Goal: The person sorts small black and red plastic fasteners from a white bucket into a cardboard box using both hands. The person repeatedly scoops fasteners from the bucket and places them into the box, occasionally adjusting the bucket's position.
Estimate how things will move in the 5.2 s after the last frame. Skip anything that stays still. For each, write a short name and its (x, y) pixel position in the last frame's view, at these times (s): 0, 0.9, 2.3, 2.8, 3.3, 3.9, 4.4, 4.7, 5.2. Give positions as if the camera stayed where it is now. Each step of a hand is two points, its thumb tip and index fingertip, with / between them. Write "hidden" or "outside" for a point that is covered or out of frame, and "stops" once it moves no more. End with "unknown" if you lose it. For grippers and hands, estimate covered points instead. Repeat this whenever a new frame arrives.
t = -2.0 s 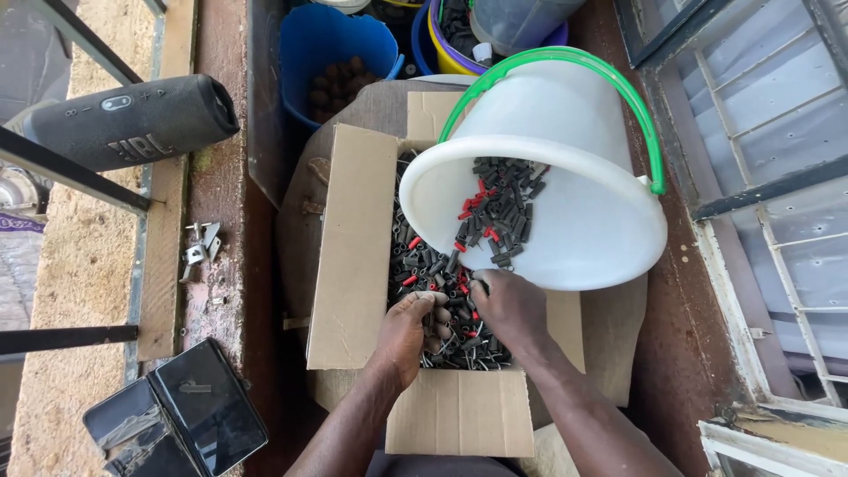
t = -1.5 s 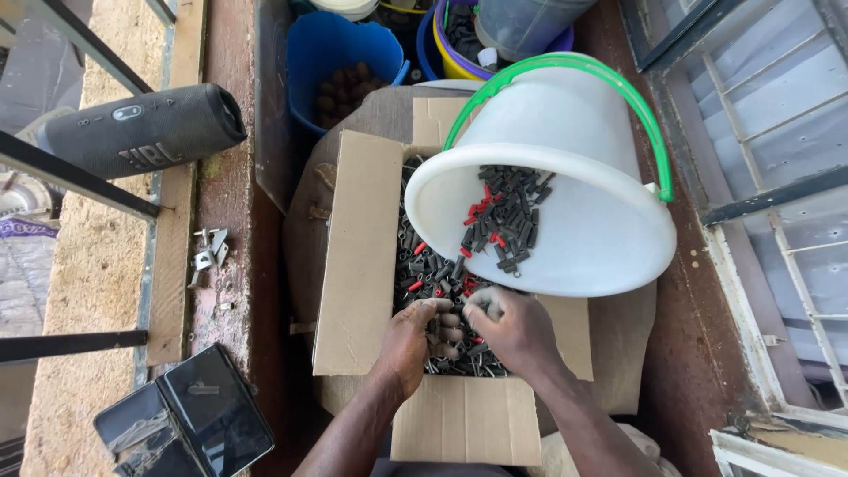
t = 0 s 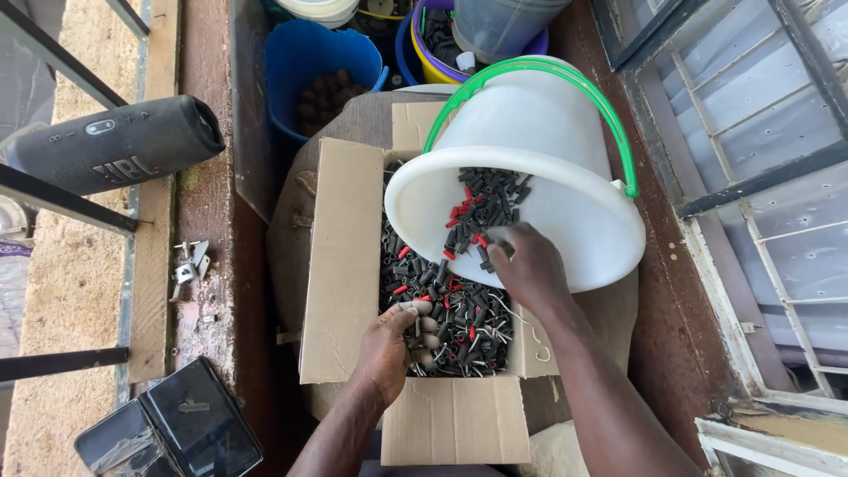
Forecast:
handful of small metal pieces: (413, 339) (415, 342) (418, 336) (416, 336) (430, 332) (419, 340) stops
left hand: (416, 314)/(430, 309) (417, 319)/(434, 310) (419, 309)/(431, 305) (421, 311)/(434, 307) (427, 301)/(444, 305) (421, 313)/(436, 312) (421, 311)/(433, 310) (422, 312)/(435, 309) (414, 312)/(426, 309)
right hand: (490, 250)/(488, 236) (461, 230)/(461, 235) (493, 253)/(490, 244) (480, 216)/(484, 211) (445, 295)/(449, 291) (494, 249)/(490, 249) (485, 272)/(484, 273) (470, 262)/(458, 239) (490, 250)/(492, 229)

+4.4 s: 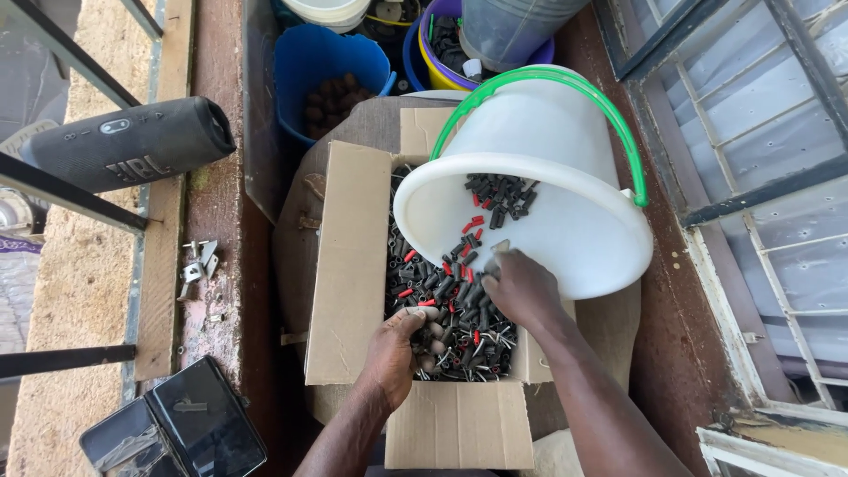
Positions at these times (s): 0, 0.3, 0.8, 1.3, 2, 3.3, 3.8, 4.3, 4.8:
left hand: (425, 316)/(437, 315) (426, 318)/(439, 315) (419, 317)/(430, 314) (422, 304)/(440, 302) (421, 312)/(436, 319) (413, 311)/(428, 325) (417, 309)/(431, 320) (415, 299)/(441, 301) (410, 296)/(432, 320)
right hand: (489, 279)/(488, 280) (474, 268)/(463, 245) (494, 257)/(496, 236) (461, 285)/(468, 286) (524, 201)/(526, 194) (506, 194)/(525, 172) (496, 222)/(506, 217) (466, 283)/(462, 277) (481, 244)/(485, 229)

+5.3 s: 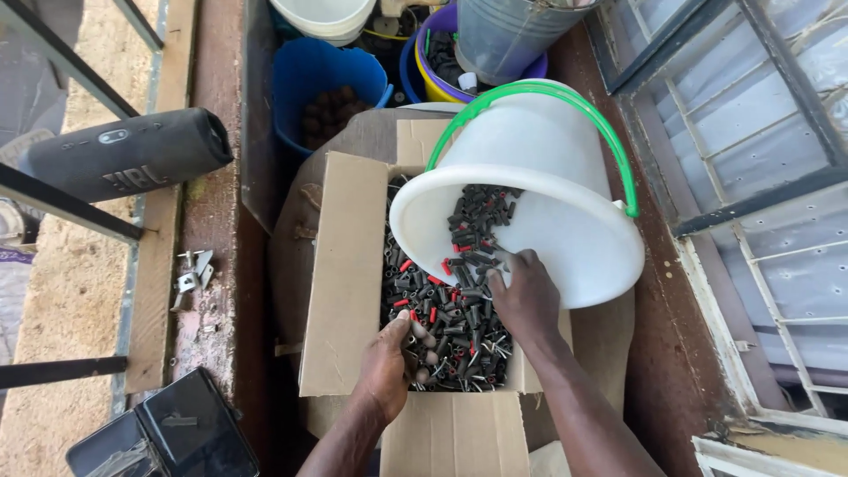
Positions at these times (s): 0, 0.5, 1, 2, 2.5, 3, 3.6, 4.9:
handful of small metal pieces: (413, 354) (414, 353) (411, 355) (418, 358) (430, 353) (428, 349) stops
left hand: (407, 314)/(421, 336) (407, 312)/(421, 334) (402, 313)/(417, 331) (414, 316)/(430, 333) (427, 316)/(447, 323) (426, 314)/(448, 319) (429, 314)/(449, 316) (424, 311)/(442, 321)
right hand: (492, 274)/(497, 257) (486, 300)/(485, 302) (461, 328)/(457, 325) (471, 259)/(475, 249) (473, 305)/(475, 298) (490, 272)/(496, 271) (480, 275)/(493, 287) (480, 268)/(482, 263)

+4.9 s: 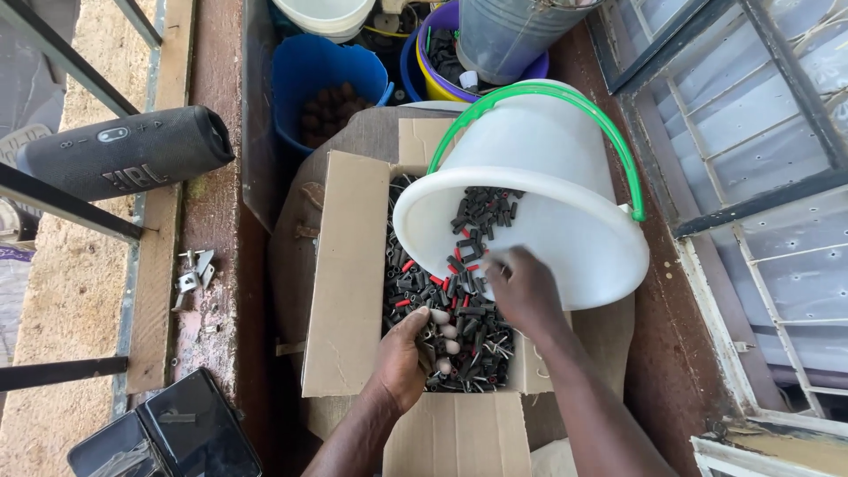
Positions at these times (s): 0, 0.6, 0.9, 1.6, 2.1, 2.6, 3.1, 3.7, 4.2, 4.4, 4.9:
handful of small metal pieces: (429, 346) (422, 352) (423, 352) (426, 344) (416, 347) (420, 349) (421, 349) (422, 349) (407, 356) (396, 354) (396, 354)
left hand: (426, 311)/(444, 321) (420, 319)/(436, 328) (422, 320)/(438, 328) (426, 311)/(444, 317) (412, 315)/(433, 320) (417, 317)/(436, 322) (419, 317)/(438, 322) (420, 318)/(439, 322) (408, 317)/(419, 329) (393, 315)/(407, 321) (393, 317)/(408, 323)
right hand: (482, 268)/(484, 263) (490, 269)/(486, 259) (484, 249)/(491, 243) (461, 284)/(462, 285) (472, 297)/(456, 272) (502, 253)/(490, 227) (500, 310)/(507, 291) (488, 291)/(492, 285) (415, 340)/(420, 342) (403, 330)/(404, 333) (460, 247)/(467, 221)

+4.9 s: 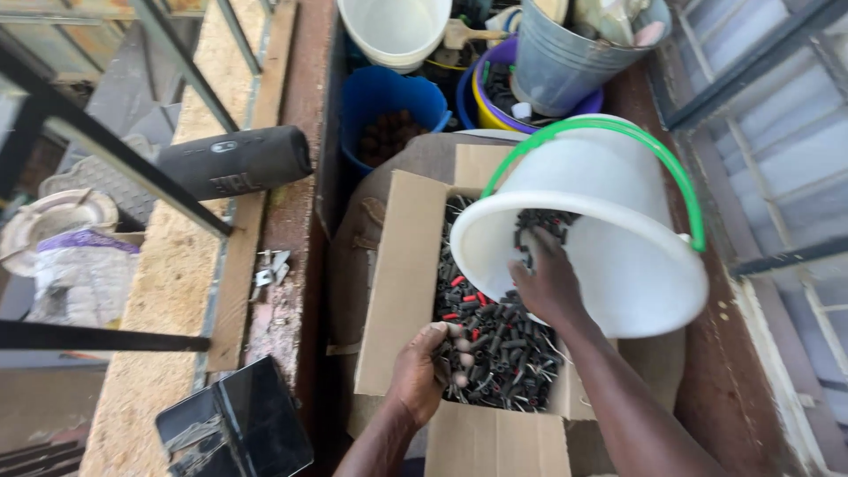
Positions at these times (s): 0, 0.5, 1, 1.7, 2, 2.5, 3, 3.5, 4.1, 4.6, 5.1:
left hand: (445, 325)/(458, 332) (447, 329)/(461, 335) (443, 334)/(456, 338) (450, 324)/(476, 329) (440, 331)/(460, 338) (437, 336)/(455, 342) (440, 334)/(459, 339) (443, 333)/(460, 339) (449, 338)/(466, 346) (435, 326)/(453, 334) (439, 332)/(457, 338)
right hand: (511, 265)/(518, 241) (498, 345)/(492, 322) (513, 296)/(514, 274) (461, 350)/(469, 346) (544, 243)/(541, 236) (564, 225)/(550, 211) (551, 282)/(538, 268) (538, 290)/(540, 274) (508, 320)/(502, 300) (469, 374)/(461, 357) (556, 374)/(560, 354)

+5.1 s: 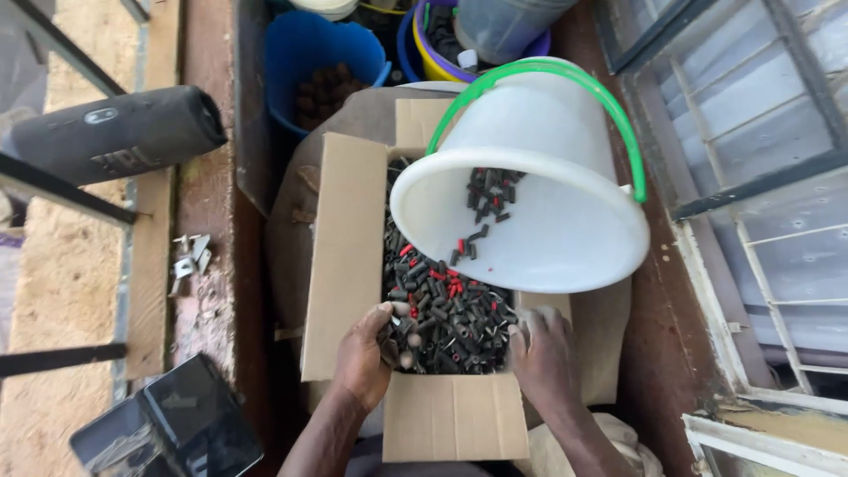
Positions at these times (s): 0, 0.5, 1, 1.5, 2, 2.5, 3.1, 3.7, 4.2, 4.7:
bent metal wire hook: (529, 342) (528, 349) (498, 338) stops
left hand: (387, 310)/(407, 315) (392, 308)/(410, 314) (394, 310)/(412, 315) (391, 309)/(409, 314) (395, 309)/(414, 315) (389, 310)/(407, 315) (391, 315)/(411, 320) (398, 311)/(419, 317) (402, 310)/(421, 316) (399, 305)/(424, 305)
right hand: (509, 337)/(512, 316) (532, 364)/(533, 359) (497, 321)/(501, 329) (468, 264)/(467, 244) (489, 243)/(487, 225) (486, 234)/(479, 226) (492, 196)/(487, 189) (469, 210)/(472, 204) (508, 202)/(490, 196) (483, 210)/(482, 199)

